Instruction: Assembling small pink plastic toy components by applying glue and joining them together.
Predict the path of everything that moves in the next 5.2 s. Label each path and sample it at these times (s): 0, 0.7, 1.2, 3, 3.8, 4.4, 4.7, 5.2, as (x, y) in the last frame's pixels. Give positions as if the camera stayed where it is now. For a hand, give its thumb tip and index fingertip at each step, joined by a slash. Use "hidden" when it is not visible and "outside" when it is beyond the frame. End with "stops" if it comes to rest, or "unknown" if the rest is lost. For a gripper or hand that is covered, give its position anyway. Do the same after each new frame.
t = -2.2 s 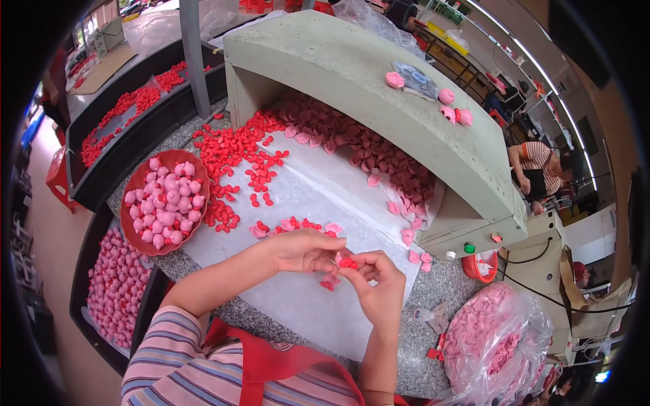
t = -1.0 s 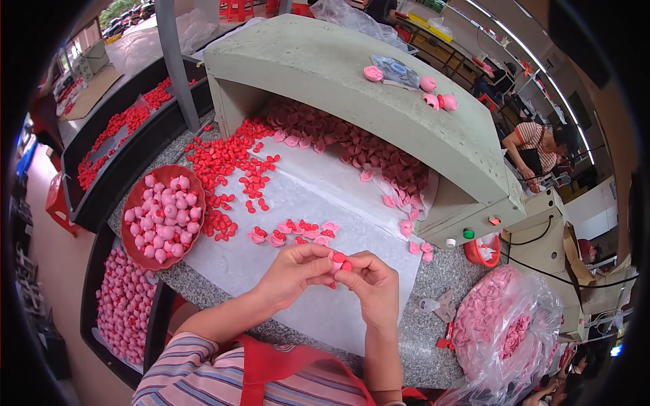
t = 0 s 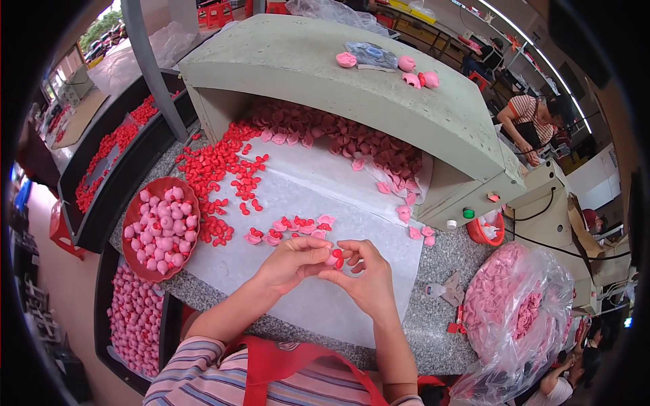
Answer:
pink plastic shell: (331, 259) (266, 250) hidden (291, 212) stops
red plastic bow: (338, 259) (274, 249) (279, 197) (294, 206) stops
pink plastic shell: hidden hidden hidden (327, 254) (322, 259) (324, 221) stops
red plastic bow: (256, 205) (256, 205) (297, 190) (335, 258) (333, 263) (323, 227) stops
red plastic bow: hidden hidden hidden hidden hidden (356, 214) (336, 229) (359, 217)
left hand: (324, 251)/(329, 246) (266, 253)/(262, 247) (275, 205)/(271, 200) (328, 256)/(333, 238) (322, 262)/(326, 252) (258, 211)/(254, 197) (253, 209)/(249, 199) (315, 145)/(312, 143)
right hand: (324, 268)/(342, 256) (273, 252)/(276, 233) (297, 200)/(301, 194) (328, 267)/(342, 250) (328, 261)/(340, 259) (350, 220)/(353, 212) (348, 238)/(348, 219) (354, 221)/(355, 212)

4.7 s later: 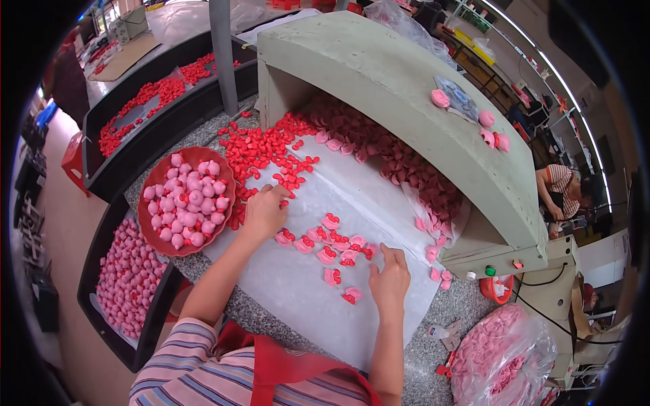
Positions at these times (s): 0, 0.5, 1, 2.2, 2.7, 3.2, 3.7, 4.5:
pink plastic shell: hidden hidden (366, 245) (361, 294) (364, 297) (361, 298) (331, 287) (296, 259)
red plastic bow: (368, 253) (395, 249) (393, 279) (368, 300) (372, 302) (366, 303) (337, 292) (303, 258)
left hand: (290, 209)/(289, 197) (368, 162)/(365, 159) (370, 240)/(372, 233) (360, 305)/(366, 288) (357, 305)/(366, 289) (357, 301)/(364, 291) (327, 289)/(331, 279) (371, 173)/(371, 167)
right hand: (376, 264)/(382, 246) (390, 251)/(393, 242) (387, 286)/(389, 264) (363, 310)/(375, 293) (356, 309)/(372, 296) (349, 303)/(367, 298) (331, 293)/(344, 282) (384, 218)/(380, 209)

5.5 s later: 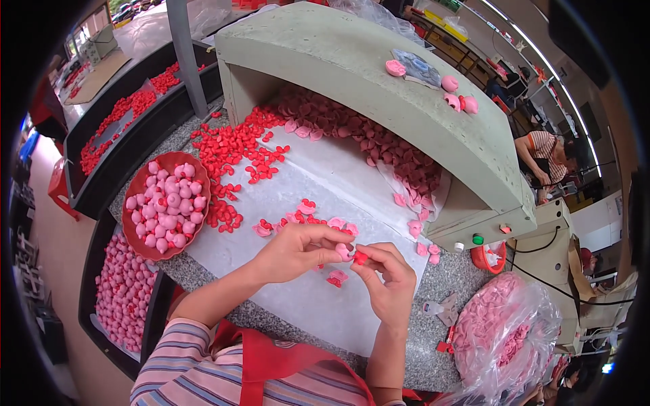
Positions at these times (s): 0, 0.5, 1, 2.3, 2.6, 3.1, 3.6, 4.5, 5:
pink plastic shell: (344, 251) (346, 259) (343, 259) (356, 265) (357, 259) (359, 250) (361, 240) stops
red plastic bow: (360, 258) (359, 264) (352, 269) (361, 266) hidden hidden hidden (360, 245) (360, 245)
pink plastic shell: hidden hidden hidden hidden hidden hidden (393, 255) (399, 232) (399, 232)
small cluster of pink shells: (430, 252) (430, 252) (430, 252) (430, 252) (421, 246) (419, 281) stops
left hand: (338, 259)/(350, 243) (340, 261)/(350, 250) (341, 269)/(346, 254) (355, 271)/(360, 262) (388, 244)/(398, 228) (406, 234)/(413, 225) (409, 269)/(414, 260) (504, 340)/(507, 323) (515, 336)/(510, 333)
right hand: (357, 263)/(362, 247) (355, 273)/(360, 257) (342, 281)/(355, 266) (374, 278)/(396, 261) (411, 249)/(422, 247) (443, 307)/(461, 297) (498, 329)/(509, 327) (508, 344)/(497, 340) (516, 340)/(505, 334)

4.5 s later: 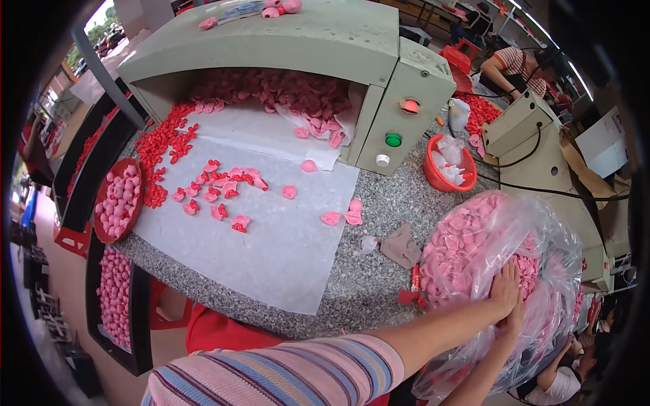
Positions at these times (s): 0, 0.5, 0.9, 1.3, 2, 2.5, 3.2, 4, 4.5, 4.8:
pink plastic shell: (289, 192) (289, 192) (289, 192) (289, 192) (289, 192) (271, 201) (240, 218) (212, 241) (218, 241) (229, 235)
pink plastic shell: (309, 166) (309, 166) (309, 166) (309, 166) (309, 166) (309, 166) (316, 170) (243, 242) (234, 248) (241, 241)
handful of pink plastic shells: hidden (529, 272) (533, 270) (574, 284) (337, 217) (341, 221) (336, 227) stops
left hand: (513, 283)/(512, 260) (525, 274)/(519, 272) (534, 276)/(529, 276) (571, 283)/(570, 278) (335, 206)/(343, 204) (303, 207)/(308, 188) (232, 208)/(258, 200) (201, 241)/(215, 221) (205, 240)/(224, 226) (218, 232)/(236, 219)
right hand: (520, 288)/(508, 285) (528, 280)/(514, 274) (506, 272)/(497, 265) (465, 242)/(461, 230) (347, 224)/(352, 210) (323, 232)/(330, 214) (314, 173)/(319, 170) (258, 244)/(253, 225) (245, 253)/(247, 233) (253, 242)/(254, 227)

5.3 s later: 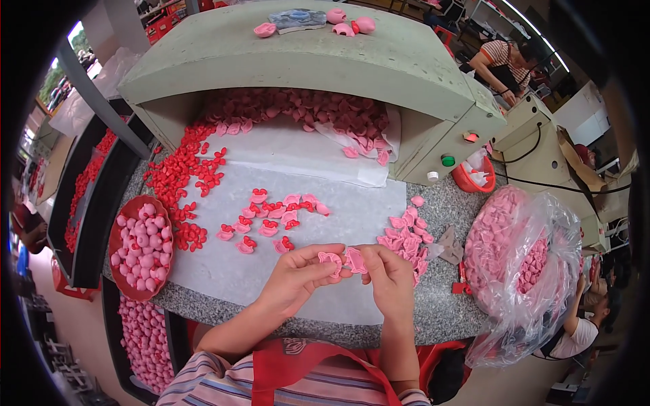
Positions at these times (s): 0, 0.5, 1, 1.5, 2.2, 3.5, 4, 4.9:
pink plastic shell: (330, 263) (330, 257) (331, 256) (317, 256) (365, 278) (332, 200) (347, 220) (213, 264)
pink plastic shell: (355, 260) (355, 254) (352, 256) (327, 261) hidden hidden hidden hidden
small glue bottle: (435, 251) (435, 251) (435, 251) (435, 251) (435, 251) (434, 254) (436, 254) (384, 250)
left hand: (331, 263)/(341, 246) (336, 264)/(340, 243) (337, 264)/(342, 244) (320, 258)/(327, 244) (361, 277)/(368, 266) (322, 188)/(321, 171) (344, 231)/(346, 204) (203, 267)/(211, 250)
right hand: (367, 250)/(354, 252) (365, 243)/(355, 242) (360, 249)/(357, 242) (351, 271)/(354, 258) (412, 273)/(418, 258) (430, 262)/(449, 251) (433, 261)/(441, 255) (225, 183)/(223, 172)

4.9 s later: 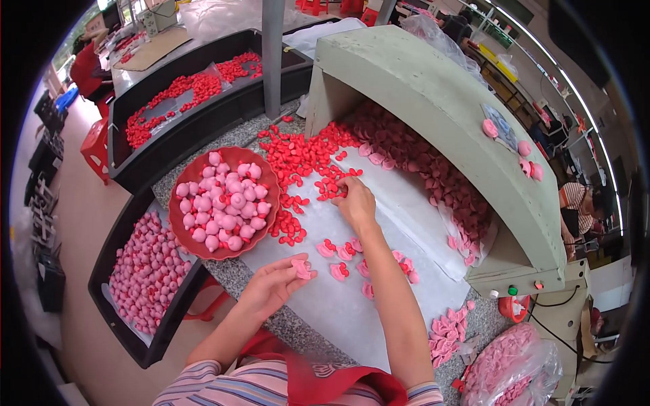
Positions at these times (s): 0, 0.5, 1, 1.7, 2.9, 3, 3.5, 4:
pink plastic shell: (302, 268) (393, 304) (405, 313) (406, 328) (415, 326) (415, 322) (414, 328) (420, 328)
red plastic bow: (341, 190) (412, 307) (414, 329) (412, 335) (421, 328) (419, 332) (419, 335) (423, 337)
small glue bottle: (440, 331) (425, 314) (436, 347) (433, 350) hidden hidden (437, 357) hidden
left hand: (294, 267)/(305, 254) (384, 309)/(394, 287) (401, 315)/(408, 300) (405, 319)/(411, 314) (413, 319)/(424, 315) (413, 327)/(424, 315) (412, 336)/(420, 324) (417, 337)/(426, 325)
right hand: (339, 196)/(342, 186) (403, 314)/(412, 291) (405, 331)/(422, 320) (405, 343)/(416, 331) (418, 335)/(427, 324) (414, 340)/(425, 328) (416, 341)/(425, 331) (411, 347)/(426, 334)

